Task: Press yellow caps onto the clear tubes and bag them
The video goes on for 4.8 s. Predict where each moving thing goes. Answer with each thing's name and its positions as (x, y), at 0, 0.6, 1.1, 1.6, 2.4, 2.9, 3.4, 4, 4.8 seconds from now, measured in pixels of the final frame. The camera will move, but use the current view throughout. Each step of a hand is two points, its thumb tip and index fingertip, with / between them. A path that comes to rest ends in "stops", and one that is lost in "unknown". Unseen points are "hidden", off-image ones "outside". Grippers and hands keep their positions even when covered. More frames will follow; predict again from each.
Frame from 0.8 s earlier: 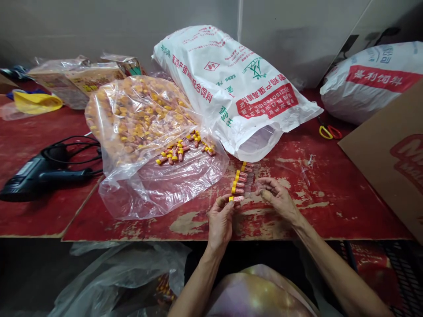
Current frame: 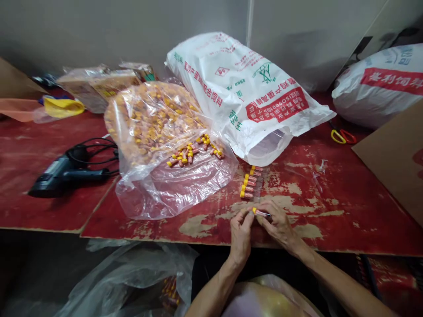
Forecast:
yellow-capped tube: (260, 212) (258, 203) (254, 198) stops
yellow-capped tube: hidden hidden hidden (210, 179) (250, 206) (245, 211) (245, 207) stops
yellow-capped tube: hidden hidden hidden hidden hidden hidden hidden (226, 187) (257, 201)
left hand: (254, 212)/(259, 207) (207, 153)/(211, 150) (210, 154)/(211, 151) (209, 175)/(206, 173) (248, 209)/(249, 203) (209, 166)/(212, 164) unknown
right hand: (259, 212)/(256, 211) (261, 202)/(254, 200) (263, 152)/(261, 152) (265, 153)/(264, 150) (252, 210)/(248, 209) (247, 214)/(243, 213) (259, 162)/(256, 161) (268, 166)/(266, 163) (264, 199)/(261, 200)

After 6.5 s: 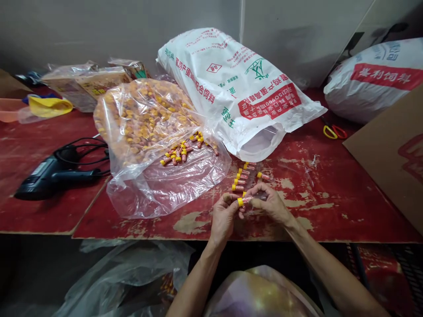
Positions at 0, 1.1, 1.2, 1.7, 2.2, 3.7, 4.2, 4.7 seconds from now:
yellow-capped tube: (239, 204) (239, 204) (239, 204) (239, 204) (239, 204) (239, 204) (239, 204) (277, 205)
yellow-capped tube: (263, 176) (263, 176) (263, 176) (265, 175) (285, 203) hidden hidden hidden
yellow-capped tube: (244, 202) (287, 211) (282, 211) (257, 223) (262, 242) (257, 238) (236, 231) (234, 239)
left hand: (243, 200)/(238, 199) (267, 226)/(267, 226) (272, 223)/(272, 226) (263, 219)/(260, 215) (265, 226)/(268, 227) (255, 219)/(259, 223) (240, 227)/(239, 222) (228, 226)/(235, 225)
right hand: (250, 200)/(253, 194) (285, 212)/(286, 211) (284, 210)/(285, 210) (269, 192)/(266, 187) (287, 204)/(295, 209) (279, 202)/(281, 206) (245, 226)/(239, 220) (273, 205)/(280, 210)

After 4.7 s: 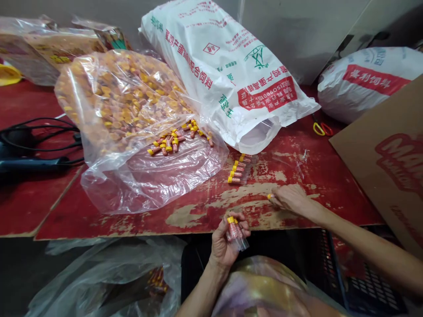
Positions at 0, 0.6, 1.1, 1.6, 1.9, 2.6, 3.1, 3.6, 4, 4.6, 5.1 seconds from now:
yellow-capped tube: (272, 197) (253, 199) hidden hidden hidden hidden hidden hidden hidden hidden hidden
yellow-capped tube: (235, 231) (233, 223) (147, 275) hidden hidden hidden hidden hidden hidden hidden hidden
yellow-capped tube: (234, 180) (234, 180) (234, 180) (233, 181) (270, 196) (263, 198) (235, 223) (232, 219) (235, 216) (228, 228) (231, 226)
yellow-capped tube: (236, 174) (236, 174) (236, 174) (236, 174) (236, 174) (236, 174) (236, 178) (262, 188) (256, 189) hidden hidden
yellow-capped tube: (238, 169) (238, 169) (238, 169) (238, 169) (238, 169) (238, 169) (238, 169) (238, 169) (238, 169) (237, 176) (258, 190)
left hand: (229, 218)/(235, 217) (225, 204)/(233, 208) (133, 275)/(138, 264) (139, 272)/(136, 278) (205, 219)/(203, 213) (256, 209)/(258, 210) (234, 208)/(232, 205) (236, 207)/(235, 205) (234, 199)/(237, 200) (229, 208)/(231, 208) (235, 205)/(237, 202)
right hand: (269, 197)/(275, 201) (256, 198)/(255, 201) (218, 231)/(211, 224) (235, 188)/(235, 181) (269, 196)/(271, 198) (264, 199)/(264, 200) (240, 182)/(239, 175) (261, 189)/(267, 193) (255, 191)/(258, 196) (238, 177)/(240, 173) (260, 191)/(263, 195)

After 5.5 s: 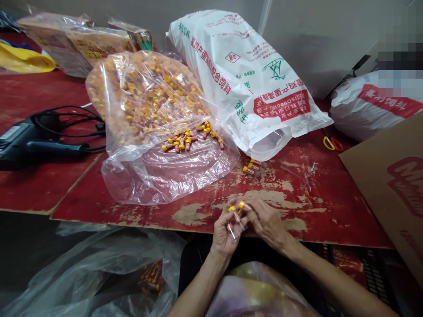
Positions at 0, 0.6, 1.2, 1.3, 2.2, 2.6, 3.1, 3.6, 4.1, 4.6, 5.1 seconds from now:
yellow-capped tube: (249, 171) (249, 184) (260, 195) (249, 198) hidden hidden hidden hidden hidden hidden hidden
yellow-capped tube: (253, 166) (253, 166) (253, 166) (253, 166) (253, 166) (253, 171) (264, 193) (236, 219) (239, 221) (240, 220) (232, 229)
yellow-capped tube: hidden hidden hidden hidden hidden hidden (255, 161) (258, 172) (259, 193) (242, 200) hidden
left hand: (235, 212)/(233, 202) (229, 213)/(231, 203) (224, 202)/(232, 202) (222, 206)/(228, 205) unknown
right hand: (250, 210)/(244, 206) (252, 185)/(255, 186) (257, 197)/(261, 200) (250, 199)/(253, 202) (221, 200)/(217, 196) (259, 177)/(260, 175) (263, 192)/(264, 194) (257, 181)/(254, 177) (258, 188)/(263, 192) (247, 202)/(245, 203) (251, 163)/(252, 160)

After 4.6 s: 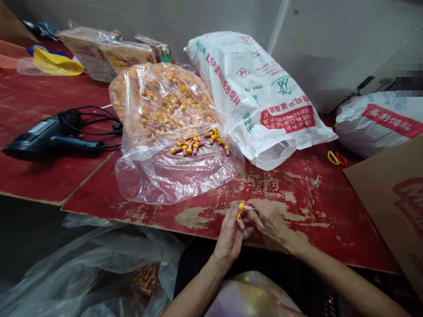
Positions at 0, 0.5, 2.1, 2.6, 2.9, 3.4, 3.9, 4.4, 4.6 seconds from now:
yellow-capped tube: (242, 226) (233, 236) (128, 313) hidden hidden hidden hidden hidden hidden
yellow-capped tube: hidden hidden hidden hidden hidden hidden (239, 192) (251, 204) (251, 209)
left hand: (240, 207)/(241, 208) (235, 216)/(234, 215) (129, 278)/(127, 289) (179, 187)/(180, 184) (225, 149)/(228, 148) (225, 157)/(219, 161) (241, 193)/(233, 190) (247, 205)/(240, 203) (247, 208)/(246, 205)
right hand: (250, 209)/(247, 210) (255, 171)/(256, 168) (250, 203)/(245, 199) (263, 150)/(261, 148) (255, 146)/(251, 146) (266, 154)/(267, 149) (266, 196)/(263, 192) (256, 208)/(257, 203) (252, 212)/(248, 209)

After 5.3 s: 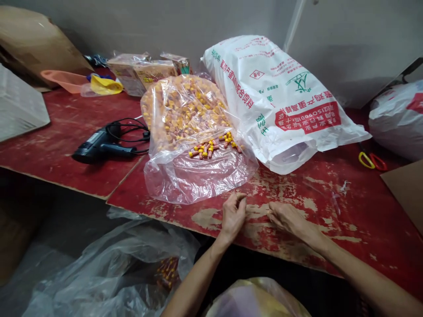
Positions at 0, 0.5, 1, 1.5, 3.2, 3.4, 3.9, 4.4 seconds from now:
yellow-capped tube: (270, 211) (269, 187) (271, 180) stops
yellow-capped tube: hidden hidden (215, 175) (261, 208) (264, 194) stops
yellow-capped tube: hidden hidden hidden hidden (221, 178) (240, 191) (258, 206) (259, 211)
clear plastic tube: hidden hidden hidden hidden hidden (287, 172) (280, 198) (276, 214)
left hand: (246, 201)/(250, 198) (217, 149)/(222, 150) (218, 167)/(216, 168) (259, 208)/(258, 207) (225, 180)/(221, 178) (241, 193)/(238, 188) (256, 210)/(250, 204) (258, 215)/(252, 209)
right hand: (271, 215)/(274, 219) (282, 179)/(278, 173) (287, 166)/(287, 161) (264, 213)/(260, 209) (279, 153)/(279, 150) (283, 170)/(281, 166) (281, 203)/(277, 194) (270, 217)/(268, 211)

